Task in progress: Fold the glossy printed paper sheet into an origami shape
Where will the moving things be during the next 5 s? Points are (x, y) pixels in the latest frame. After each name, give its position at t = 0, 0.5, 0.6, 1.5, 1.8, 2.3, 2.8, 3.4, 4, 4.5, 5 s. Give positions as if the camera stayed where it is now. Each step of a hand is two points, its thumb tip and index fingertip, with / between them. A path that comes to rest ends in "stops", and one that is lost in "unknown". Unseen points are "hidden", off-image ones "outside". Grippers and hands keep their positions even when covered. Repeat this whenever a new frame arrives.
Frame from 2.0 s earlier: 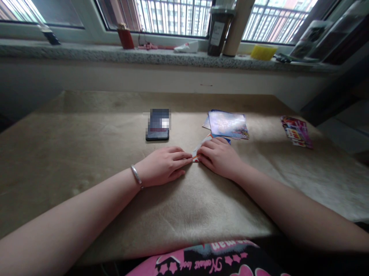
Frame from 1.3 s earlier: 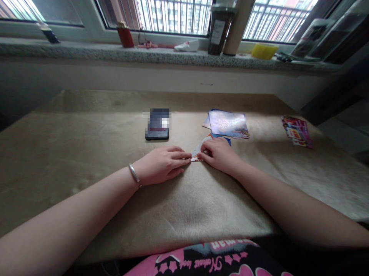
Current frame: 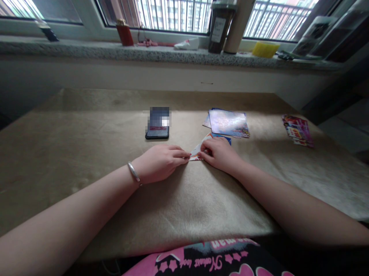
right hand: (199, 154)/(203, 154) (199, 154)/(203, 155) (199, 154)/(203, 155) (198, 154)/(202, 154) (198, 154)/(202, 155) (198, 154)/(202, 155) (197, 153)/(198, 154) (197, 160)/(192, 161) (202, 159)/(201, 162) (197, 159)/(195, 160) (203, 158)/(201, 161)

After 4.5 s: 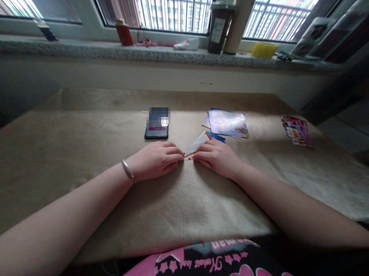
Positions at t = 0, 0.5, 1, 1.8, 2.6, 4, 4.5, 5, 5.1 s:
glossy printed origami sheet, blue and red: (197, 146) (197, 146) (197, 146) (195, 145) (197, 146) (198, 148) (199, 146) (192, 154) (192, 154)
left hand: (178, 162)/(185, 161) (179, 163)/(190, 161) (177, 161)/(182, 160) (178, 162)/(186, 158) (176, 160)/(185, 159) (169, 160)/(170, 163) (173, 156)/(171, 159) (178, 161)/(185, 157) (180, 163)/(185, 160)
right hand: (196, 159)/(194, 160) (202, 159)/(200, 162) (207, 158)/(203, 161) (206, 157)/(202, 160) (217, 158)/(211, 161) (222, 157)/(220, 160) (213, 156)/(210, 153) (209, 152)/(201, 151) (209, 150)/(202, 149)

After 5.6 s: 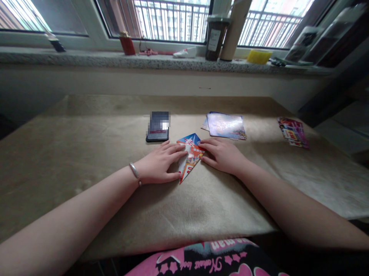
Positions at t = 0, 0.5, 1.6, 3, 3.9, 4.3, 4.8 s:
left hand: (182, 175)/(189, 153) (185, 176)/(189, 151) (187, 176)/(191, 150) (186, 174)/(190, 153) (181, 159)/(184, 136) (179, 163)/(176, 159) (176, 166)/(184, 160)
right hand: (201, 158)/(198, 147) (198, 158)/(195, 144) (197, 162)/(195, 152) (204, 160)/(202, 155) (206, 160)/(199, 155) (209, 159)/(202, 156) (210, 160)/(198, 159)

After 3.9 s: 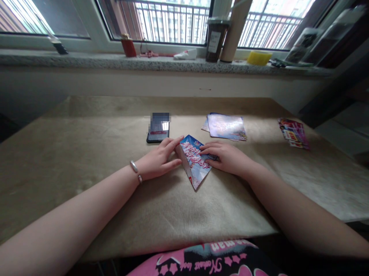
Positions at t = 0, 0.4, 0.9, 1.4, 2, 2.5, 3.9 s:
glossy printed origami sheet, blue and red: (194, 160) (194, 161) (193, 161) (191, 163) (188, 153) (189, 150) (192, 151)
left hand: (182, 160)/(185, 138) (180, 164)/(177, 160) (177, 167)/(184, 161) (171, 173)/(171, 167) (170, 165)/(165, 167) (177, 158)/(170, 154) (169, 160)/(177, 160)
right hand: (206, 161)/(199, 156) (210, 160)/(203, 157) (211, 161)/(198, 160) (215, 167)/(205, 166) (208, 161)/(210, 163) (198, 157)/(205, 153) (211, 153)/(207, 152)

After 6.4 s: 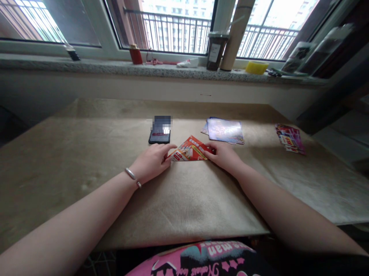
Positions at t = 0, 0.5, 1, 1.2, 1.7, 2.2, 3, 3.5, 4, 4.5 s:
left hand: (170, 158)/(177, 148) (171, 159)/(177, 159) (171, 158)/(175, 149) (171, 156)/(174, 152) (175, 163)/(182, 163) (177, 168)/(183, 163) (182, 169)/(182, 156) (185, 173)/(189, 166) (186, 177)/(192, 168) (188, 180)/(195, 171)
right hand: (203, 152)/(202, 149) (205, 155)/(202, 149) (210, 149)/(205, 144) (210, 150)/(206, 149) (210, 152)/(204, 153) (211, 154)/(202, 156) (198, 174)/(196, 165) (207, 162)/(202, 165) (200, 165)/(198, 165) (202, 158)/(200, 159)

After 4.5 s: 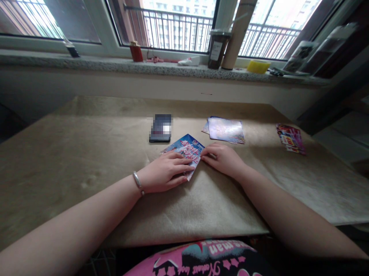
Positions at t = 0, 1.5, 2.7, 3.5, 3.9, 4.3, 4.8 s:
right hand: (203, 157)/(201, 159) (209, 155)/(206, 155) (207, 147)/(207, 149) (202, 150)/(206, 150) (206, 144)/(206, 142) (206, 144)/(211, 144) (206, 144)/(211, 145)

